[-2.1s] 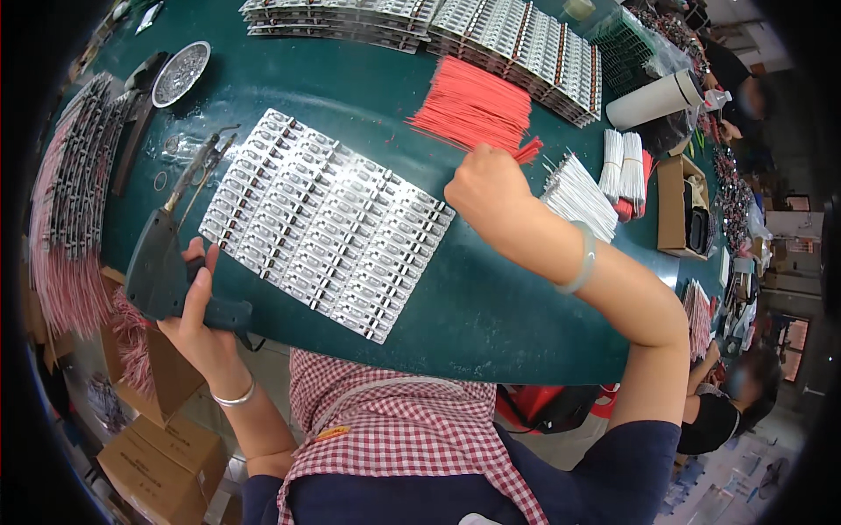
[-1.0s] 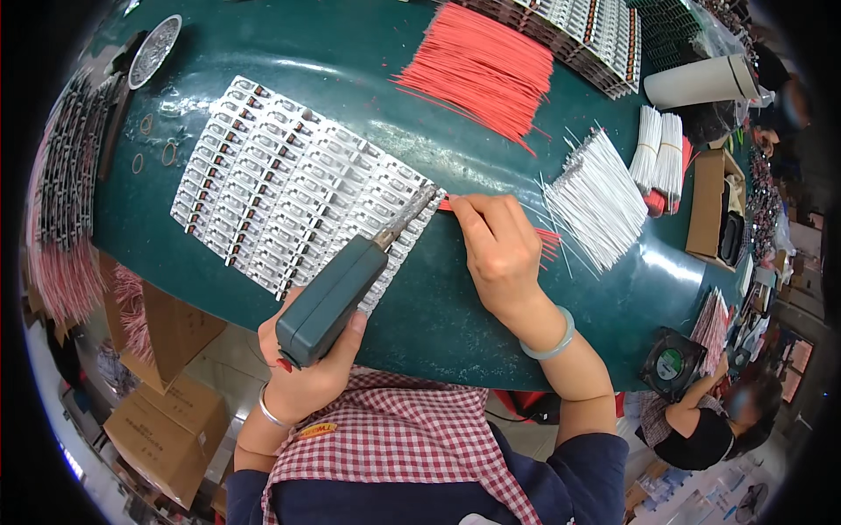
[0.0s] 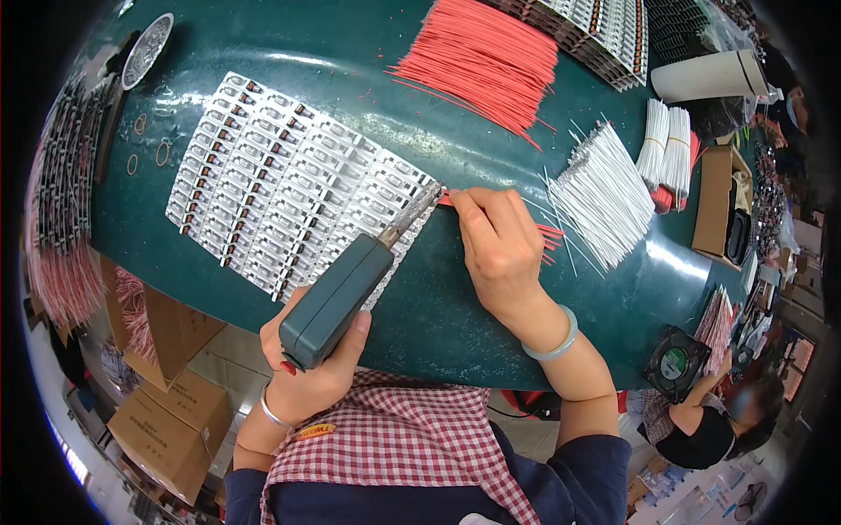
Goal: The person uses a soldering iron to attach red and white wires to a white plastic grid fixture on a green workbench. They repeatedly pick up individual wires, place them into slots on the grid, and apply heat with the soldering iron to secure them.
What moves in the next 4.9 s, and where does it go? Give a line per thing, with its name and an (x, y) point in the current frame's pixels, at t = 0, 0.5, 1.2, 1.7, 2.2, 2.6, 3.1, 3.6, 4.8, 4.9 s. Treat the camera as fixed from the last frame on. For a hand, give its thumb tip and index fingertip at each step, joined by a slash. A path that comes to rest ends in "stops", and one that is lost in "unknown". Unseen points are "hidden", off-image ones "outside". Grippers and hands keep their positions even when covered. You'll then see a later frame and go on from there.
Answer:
dark green soldering gun: (348, 283) (353, 283) (328, 290) (336, 300) (347, 297) (328, 309) (335, 313) (342, 314) (336, 323) (337, 323)
small bunch of red wires: (503, 220) (503, 222) (503, 223) (498, 233) (497, 233) (496, 233) (490, 246) (491, 248) (482, 255) (483, 256)
left hand: (363, 316)/(356, 301) (364, 317)/(358, 299) (350, 328)/(337, 307) (352, 330)/(347, 307) (356, 328)/(347, 314) (346, 338)/(334, 312) (347, 341)/(340, 319) (349, 338)/(342, 328) (345, 351)/(334, 332) (345, 351)/(333, 334)
right hand: (468, 221)/(461, 192) (468, 221)/(465, 192) (466, 222)/(462, 193) (459, 233)/(458, 205) (457, 230)/(457, 205) (458, 232)/(457, 206) (455, 242)/(452, 218) (451, 241)/(452, 218) (443, 252)/(441, 228) (443, 252)/(442, 228)

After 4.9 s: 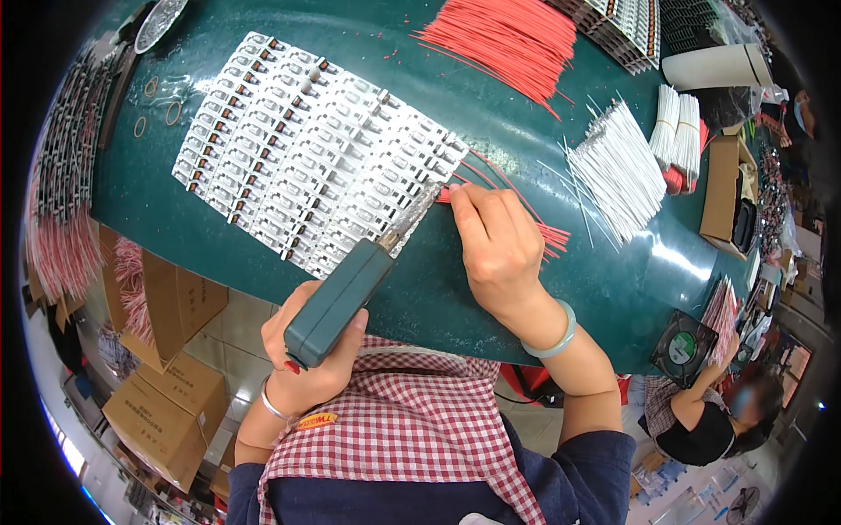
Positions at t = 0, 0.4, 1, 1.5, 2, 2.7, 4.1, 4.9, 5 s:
dark green soldering gun: (350, 286) (337, 294) (336, 299) (344, 300) (331, 306) (333, 311) (330, 321) (316, 330) (318, 328)
small bunch of red wires: (505, 219) (503, 219) (496, 231) (496, 232) (497, 232) (488, 243) (479, 255) (475, 264) (471, 264)
left hand: (357, 317)/(345, 298) (352, 322)/(342, 301) (349, 328)/(337, 302) (353, 327)/(343, 310) (345, 334)/(335, 310) (346, 337)/(334, 316) (341, 345)/(328, 328) (333, 353)/(319, 329) (335, 353)/(320, 330)
right hand: (463, 215)/(464, 189) (463, 213)/(465, 188) (459, 224)/(457, 199) (456, 224)/(456, 201) (455, 226)/(455, 200) (448, 237)/(447, 215) (441, 248)/(439, 225) (437, 260)/(434, 235) (437, 261)/(433, 236)

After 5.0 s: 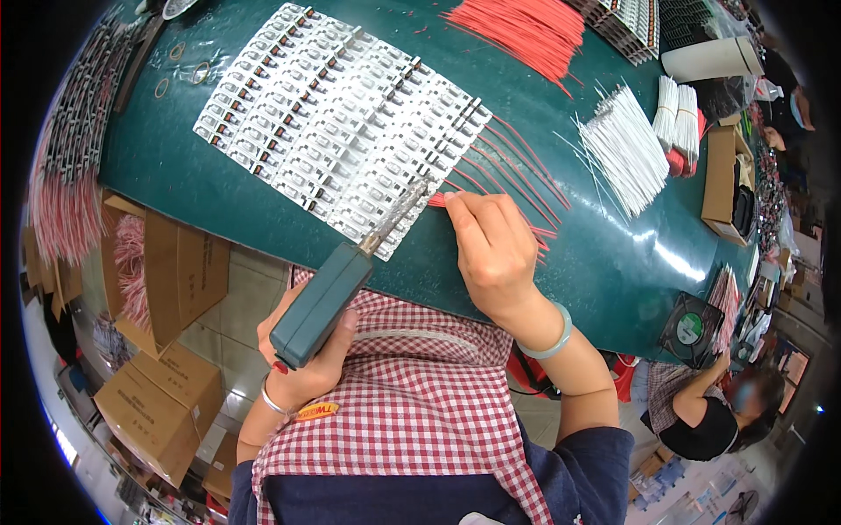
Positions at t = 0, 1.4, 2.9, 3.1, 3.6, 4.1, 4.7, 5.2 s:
dark green soldering gun: (334, 289) (329, 298) (335, 302) (337, 302) (323, 310) (323, 312) (323, 313) (315, 320)
small bunch of red wires: (493, 223) (488, 224) (482, 236) (482, 237) (482, 236) (475, 245) (474, 245) (473, 253)
left hand: (349, 317)/(336, 290) (344, 323)/(332, 297) (345, 326)/(334, 308) (346, 327)/(336, 308) (340, 332)/(329, 311) (337, 335)/(326, 315) (338, 337)/(329, 320) (333, 342)/(321, 322)
right hand: (458, 222)/(457, 194) (454, 219)/(453, 195) (448, 235)/(444, 209) (447, 234)/(443, 208) (447, 231)/(444, 209) (439, 242)/(436, 219) (440, 240)/(435, 220) (436, 249)/(434, 227)

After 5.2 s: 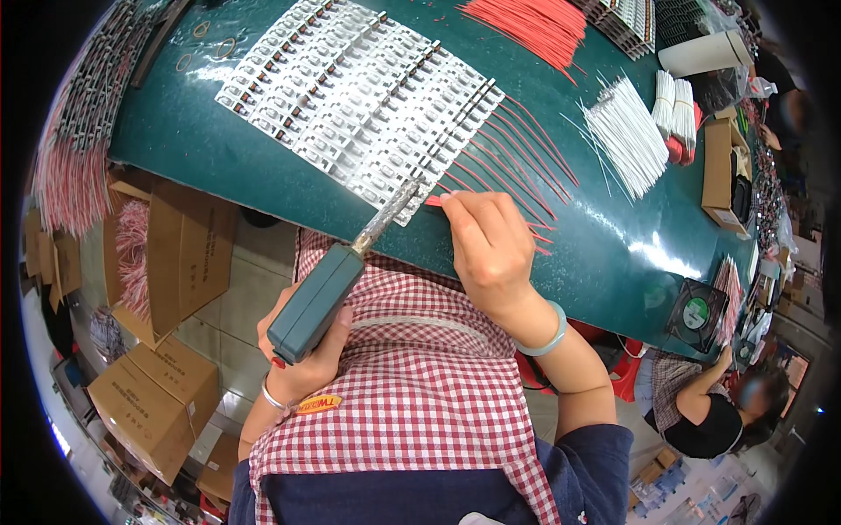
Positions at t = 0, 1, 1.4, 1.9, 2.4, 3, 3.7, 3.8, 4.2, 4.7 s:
dark green soldering gun: (327, 289) (327, 295) (326, 298) (334, 300) (320, 306) (325, 310) (308, 314) (309, 310) (288, 259) (300, 200)
small bunch of red wires: (489, 222) (479, 229) (473, 236) (474, 238) (473, 238) (467, 245) (467, 244) (471, 243) (530, 143) hidden
left hand: (344, 313)/(334, 291) (344, 318)/(332, 301) (340, 321)/(328, 300) (344, 321)/(331, 306) (336, 327)/(325, 308) (337, 330)/(326, 313) (329, 333)/(315, 314) (330, 329)/(316, 310) (314, 286)/(298, 262) (327, 236)/(314, 209)
right hand: (452, 219)/(452, 195) (447, 219)/(442, 198) (442, 235)/(440, 208) (438, 233)/(436, 209) (438, 233)/(435, 209) (431, 242)/(430, 220) (431, 242)/(428, 220) (433, 242)/(431, 220) (488, 140)/(480, 122) (572, 141)/(578, 105)

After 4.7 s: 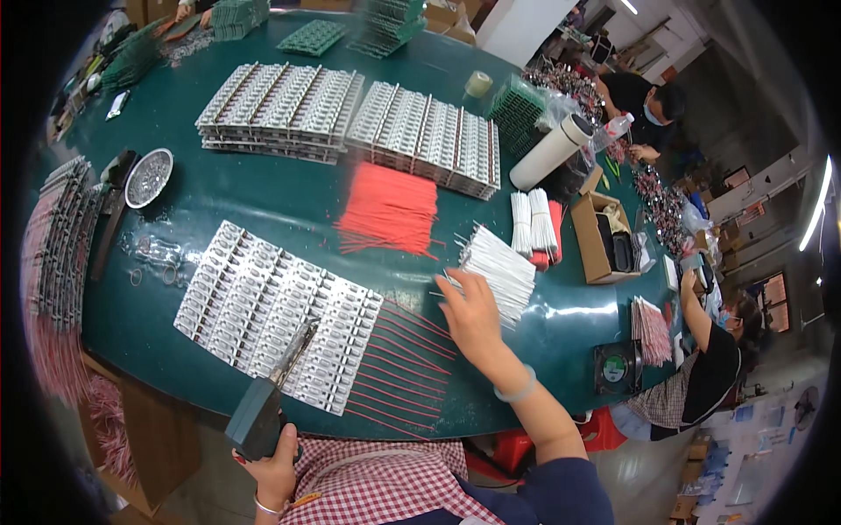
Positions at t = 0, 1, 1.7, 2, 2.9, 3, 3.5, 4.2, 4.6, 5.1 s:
dark green soldering gun: (261, 404) (255, 408) (260, 407) (281, 392) (266, 426) (265, 441) (295, 487) (304, 488) (297, 493) (303, 487)
small bunch of white wires: hidden (522, 282) (458, 299) (434, 307) (412, 363) (405, 381) (390, 416) (389, 417) (389, 416) (392, 409)
left hand: (289, 427)/(273, 409) (287, 426)/(270, 405) (297, 426)/(276, 398) (311, 415)/(293, 388) (303, 446)/(283, 425) (301, 461)/(279, 439) (310, 495)/(299, 484) (316, 496)/(302, 483) (309, 497)/(299, 489) (316, 495)/(301, 482)
right hand: (447, 304)/(442, 278) (485, 281)/(476, 273) (437, 298)/(432, 294) (417, 309)/(402, 294) (391, 371)/(381, 356) (385, 393)/(374, 375) (366, 426)/(355, 410) (364, 424)/(354, 410) (365, 424)/(355, 410) (366, 410)/(355, 403)

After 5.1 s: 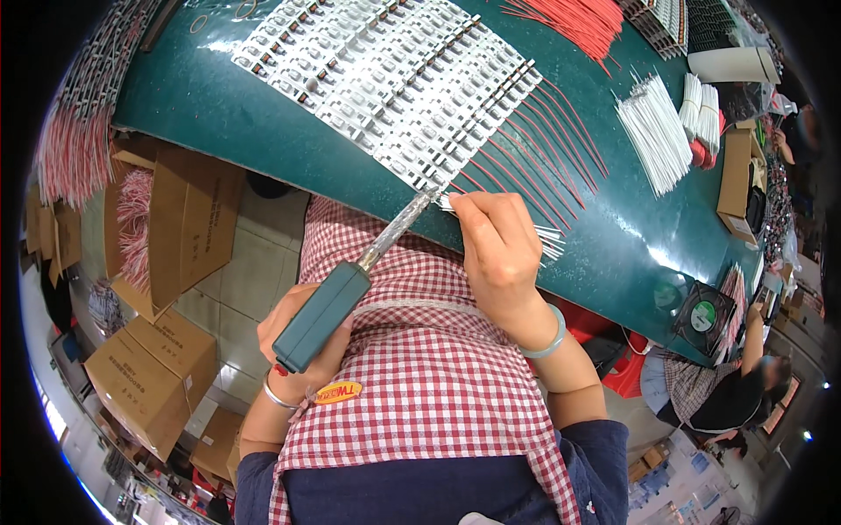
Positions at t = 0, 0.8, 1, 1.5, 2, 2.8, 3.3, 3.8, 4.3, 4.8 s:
dark green soldering gun: (334, 302) (336, 303) (335, 300) (350, 290) (354, 290) (356, 281) (365, 280) (343, 277) (364, 265) (367, 267)
small bunch of white wires: (503, 223) (503, 223) (503, 222) (511, 213) (512, 213) (518, 206) (519, 206) (529, 202) (526, 198) hidden
left hand: (347, 317)/(334, 293) (345, 312)/(336, 297) (347, 312)/(337, 295) (363, 308)/(349, 281) (362, 306)/(349, 284) (368, 297)/(358, 271) (367, 296)/(359, 279) (361, 297)/(349, 272) (375, 282)/(366, 262) (376, 283)/(367, 263)
right hand: (465, 214)/(459, 196) (460, 221)/(459, 192) (459, 222)/(459, 193) (470, 211)/(469, 183) (470, 211)/(467, 182) (479, 192)/(476, 173) (476, 198)/(476, 171) (489, 200)/(488, 165) (486, 189)/(487, 162) unknown

